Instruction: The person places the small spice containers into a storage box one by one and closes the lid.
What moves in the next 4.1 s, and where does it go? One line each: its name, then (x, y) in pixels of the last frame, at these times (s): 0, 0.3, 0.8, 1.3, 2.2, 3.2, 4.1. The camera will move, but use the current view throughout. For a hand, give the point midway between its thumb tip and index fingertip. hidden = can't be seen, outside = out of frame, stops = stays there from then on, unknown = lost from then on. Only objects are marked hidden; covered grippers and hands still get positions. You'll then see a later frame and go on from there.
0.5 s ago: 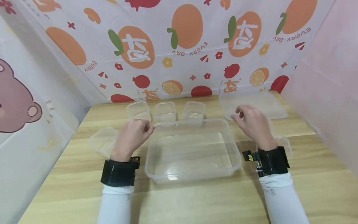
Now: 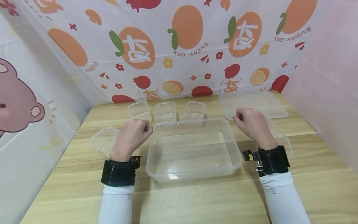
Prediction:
small clear square container: (105, 140) (105, 140) (105, 140) (105, 140) (105, 140) (110, 146) (108, 144)
left hand: (139, 131) (139, 131) (112, 128) (88, 131) (78, 131) (83, 144) (78, 143)
right hand: (227, 119) (227, 119) (227, 119) (223, 127) (224, 136) stops

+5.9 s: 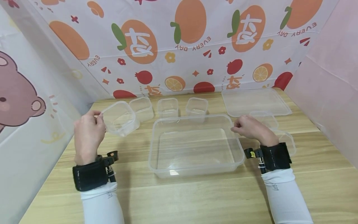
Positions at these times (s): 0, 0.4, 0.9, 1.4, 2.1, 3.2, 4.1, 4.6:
small clear square container: (120, 119) (126, 116) (133, 116) (139, 115) (144, 114) (160, 118) (166, 123) (167, 125)
left hand: (89, 114) (95, 110) (104, 109) (112, 108) (118, 107) (136, 110) (143, 113) (145, 115)

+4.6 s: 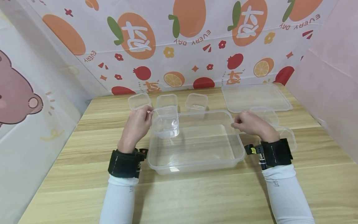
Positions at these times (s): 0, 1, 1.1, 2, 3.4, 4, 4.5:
small clear square container: (166, 122) (166, 127) (166, 128) (166, 129) (166, 132) stops
left hand: (143, 112) (144, 116) (144, 116) (144, 118) (154, 124) stops

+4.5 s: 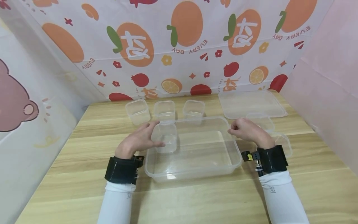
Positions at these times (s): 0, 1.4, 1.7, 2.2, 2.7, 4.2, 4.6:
left hand: (152, 133) (133, 112) (125, 108) (115, 114) (118, 115) (120, 117) (120, 117)

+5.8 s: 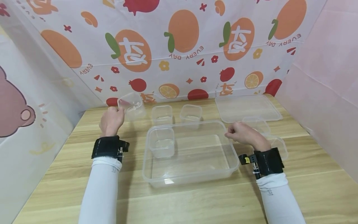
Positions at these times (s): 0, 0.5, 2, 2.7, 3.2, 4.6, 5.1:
small clear square container: (131, 106) (134, 102) (143, 100) (149, 103) (153, 105) (171, 115) (175, 118)
left hand: (108, 113) (109, 109) (116, 106) (120, 109) (125, 111) (143, 120) (147, 122)

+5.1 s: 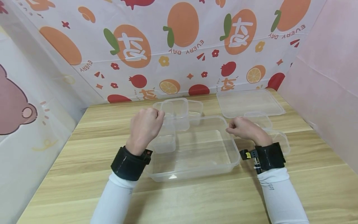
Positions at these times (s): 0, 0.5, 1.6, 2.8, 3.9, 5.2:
small clear square container: (175, 114) (179, 118) (188, 125) (189, 132) (188, 136) (187, 135)
left hand: (147, 119) (151, 121) (162, 125) (165, 130) (168, 137) (167, 139)

